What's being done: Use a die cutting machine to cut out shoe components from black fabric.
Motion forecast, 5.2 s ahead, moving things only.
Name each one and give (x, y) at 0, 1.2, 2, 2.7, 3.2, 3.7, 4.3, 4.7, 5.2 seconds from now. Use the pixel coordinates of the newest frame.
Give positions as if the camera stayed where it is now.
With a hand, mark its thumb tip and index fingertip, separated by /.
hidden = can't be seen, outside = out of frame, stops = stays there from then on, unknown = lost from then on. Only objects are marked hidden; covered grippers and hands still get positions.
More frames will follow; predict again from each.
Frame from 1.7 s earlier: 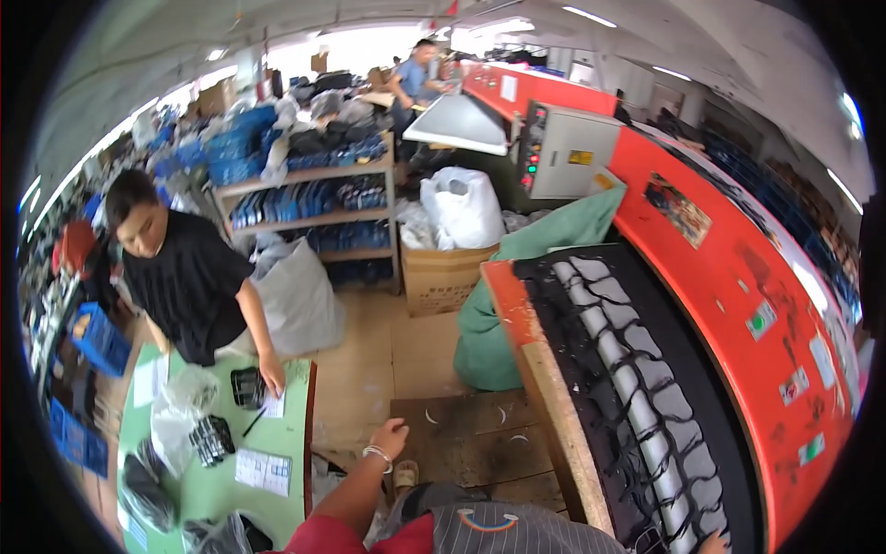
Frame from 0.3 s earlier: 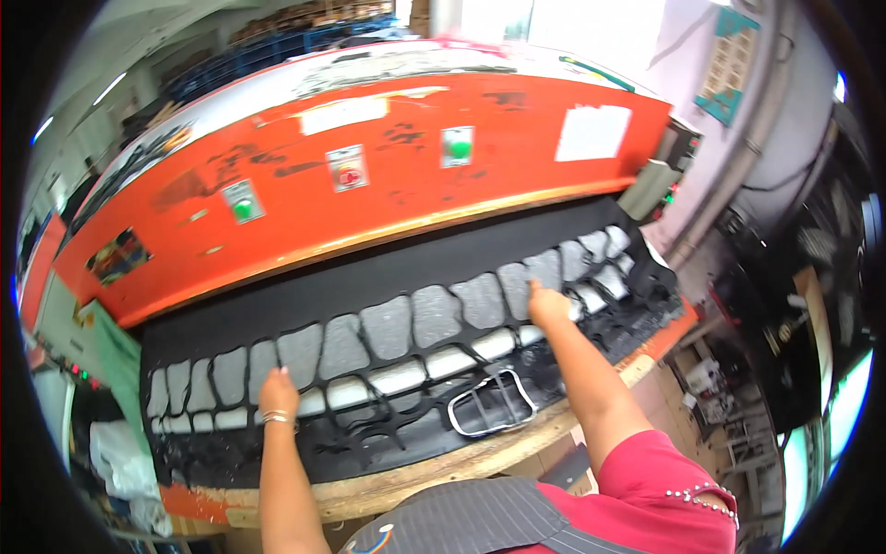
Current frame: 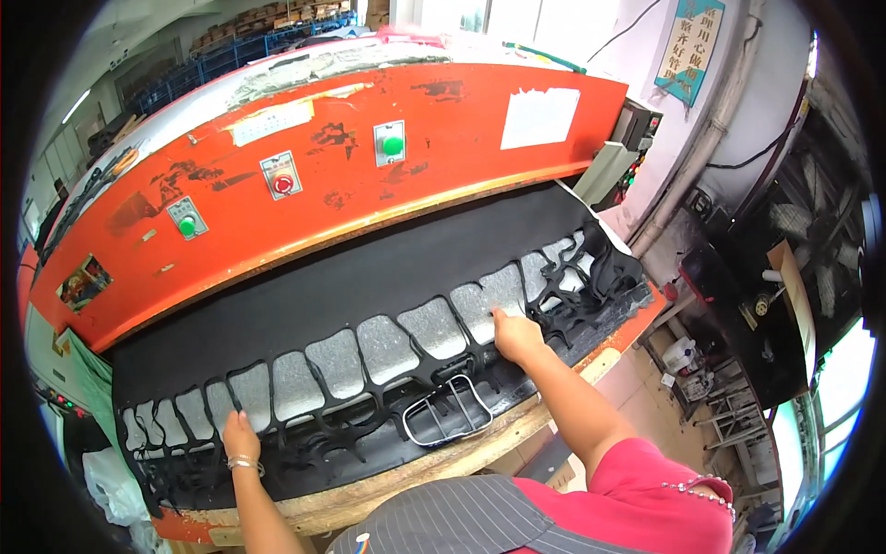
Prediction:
black fabric sheet: (353, 298) (300, 376) (317, 357) (368, 330) (356, 341) (298, 386) (275, 382) (239, 391) (239, 391)
metal cutting die: (447, 411) (447, 411) (447, 411) (447, 411) (447, 411) (482, 423) (401, 547) (230, 462) (297, 538)
left hand: (248, 420)/(247, 428) (245, 437)/(253, 439) (253, 416)/(253, 428) (219, 421)/(223, 427) (232, 419)/(232, 427) (233, 501)/(236, 497) (182, 512)/(174, 509) (188, 513)/(205, 498) outside/(257, 535)
right hand: (498, 323)/(496, 314) (589, 245)/(589, 250) (589, 246)/(587, 247) (560, 242)/(557, 245) (571, 250)/(572, 263) (541, 447)/(534, 430) (425, 520)/(442, 521) (249, 530)/(242, 510) (122, 220)/(102, 181)

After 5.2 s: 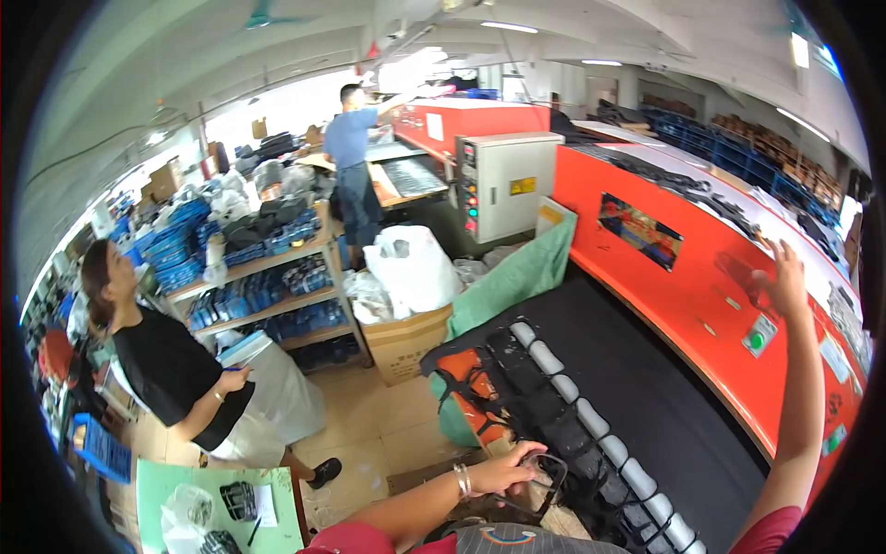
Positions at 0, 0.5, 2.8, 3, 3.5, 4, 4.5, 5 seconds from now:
metal cutting die: (534, 481) (460, 524) (392, 450) (358, 449) (371, 419) (390, 476) (392, 487) (389, 377)
white cut foam piece: hidden hidden (409, 396) (380, 430) (389, 450) (436, 464) (431, 455) (491, 390)
left hand: (536, 476)/(545, 451) (447, 504)/(461, 507) (360, 419)/(403, 428) (345, 424)/(373, 416) (343, 420)/(374, 410) (361, 456)/(397, 451) (368, 455)/(395, 447) (366, 362)/(386, 360)
right hand: (764, 282)/(776, 247) (783, 266)/(793, 271) (430, 403)/(436, 423) (406, 428)/(421, 450) (412, 432)/(431, 450) (450, 437)/(471, 443) (439, 425)/(454, 429) (538, 374)/(540, 387)

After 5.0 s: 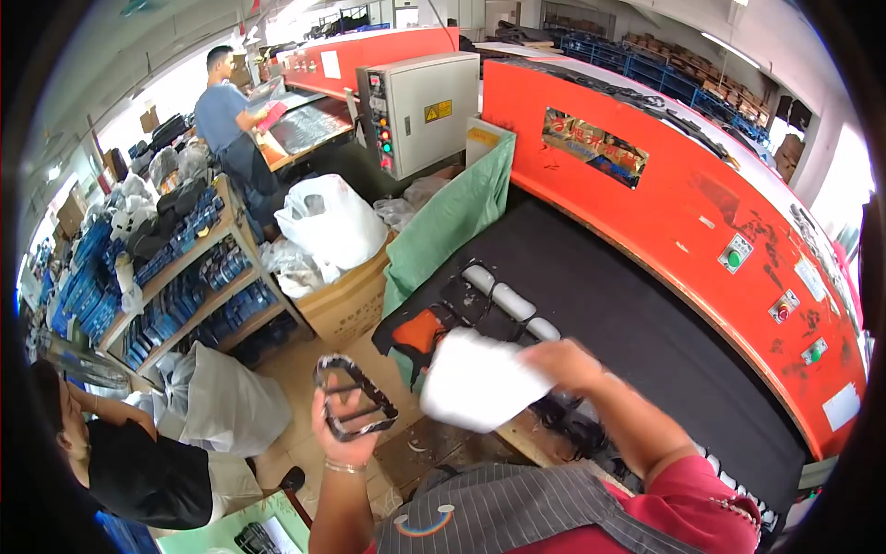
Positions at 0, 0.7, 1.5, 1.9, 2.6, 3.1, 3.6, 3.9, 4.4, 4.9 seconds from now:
metal cutting die: (354, 396) (580, 348) (491, 212) (491, 215) (533, 207) hidden hidden hidden (528, 206) (519, 203)
sliding press table with wooden edge: (547, 440) (547, 440) (547, 440) (547, 440) (547, 440) (547, 440) (606, 379) (617, 385) (544, 397) (544, 397)
left hand: (322, 392)/(343, 377) (576, 334)/(570, 307) (462, 235)/(459, 214) (461, 229)/(455, 201) (527, 226)/(526, 209) (752, 300)/(743, 302) (607, 334)/(596, 334) (606, 330)/(600, 329) (514, 228)/(514, 216) (504, 217)/(501, 206)
right hand: (534, 351)/(534, 361) (757, 241)/(745, 241) (488, 239)/(497, 228) (485, 243)/(503, 231) (607, 261)/(635, 235) (841, 361)/(839, 382) (838, 314)/(847, 303) (655, 167)/(659, 150) (507, 209)/(519, 218) (510, 182)/(511, 210)

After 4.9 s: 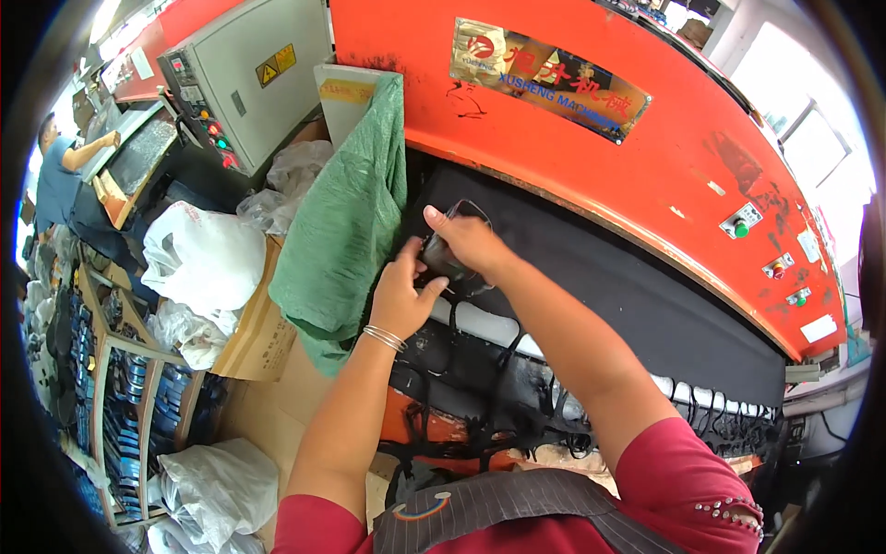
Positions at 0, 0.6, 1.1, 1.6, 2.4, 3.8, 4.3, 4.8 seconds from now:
metal cutting die: (458, 247) (532, 256) (512, 261) (554, 288) hidden (519, 269) (523, 278) (514, 287)
sliding press table with wooden edge: (547, 457) (547, 457) (547, 457) (547, 457) (628, 410) (559, 464) stops
left hand: (437, 275)/(422, 249) (478, 292)/(479, 274) (471, 297)/(478, 279) (606, 314)/(608, 298) (673, 406)/(650, 407) (529, 314)/(515, 313) (534, 342)/(527, 336) (519, 328)/(512, 322)
right hand: (427, 208)/(440, 247) (506, 306)/(543, 275) (499, 313)/(527, 275) (691, 363)/(721, 319) (757, 391)/(761, 372) (511, 271)/(482, 246) (504, 308)/(514, 293) (508, 277)/(494, 262)

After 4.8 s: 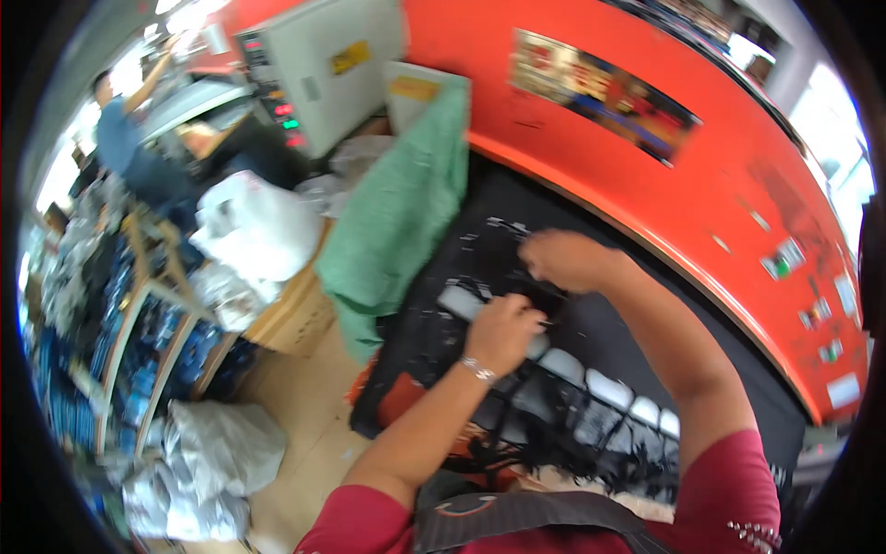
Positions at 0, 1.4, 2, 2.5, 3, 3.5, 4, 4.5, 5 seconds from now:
metal cutting die: (543, 288) (589, 303) (628, 314) (628, 314) (628, 314) (628, 314) (603, 311) (635, 275) (642, 325)
sliding press table with wooden edge: (554, 482) (554, 482) (554, 482) (554, 482) (618, 422) (593, 461) (578, 480) stops
left hand: (541, 329)/(536, 322) (534, 318)/(549, 309) (625, 322)/(634, 297) (807, 366)/(792, 367) (651, 447)/(635, 443) (614, 458)/(598, 458) (603, 346)/(592, 342) (609, 339)/(599, 297) (624, 364)/(616, 338)
right hand: (539, 279)/(528, 264) (569, 351)/(596, 323) (694, 381)/(733, 346) unknown

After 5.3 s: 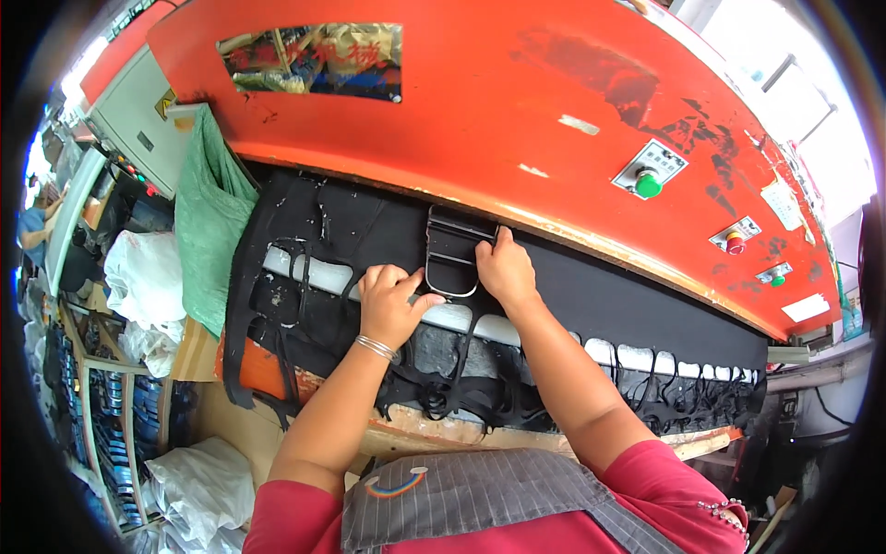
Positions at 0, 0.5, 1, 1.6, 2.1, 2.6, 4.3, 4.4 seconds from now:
metal cutting die: (458, 253) hidden hidden (472, 273) (455, 265) (473, 218) hidden hidden
sliding press table with wooden edge: (478, 432) (478, 432) (556, 412) (528, 424) (497, 439) stops
left hand: (439, 304)/(422, 274) (737, 341)/(718, 335) (558, 428)/(534, 427) (505, 442)/(486, 440) (459, 306)/(452, 301) (468, 303)/(459, 271) (687, 272)/(659, 281) (642, 311)/(618, 319)
right hand: (484, 245)/(501, 237) (835, 340)/(836, 334) (706, 389)/(723, 369) (551, 477)/(548, 453) (452, 254)/(414, 244) (496, 200)/(506, 197) unknown

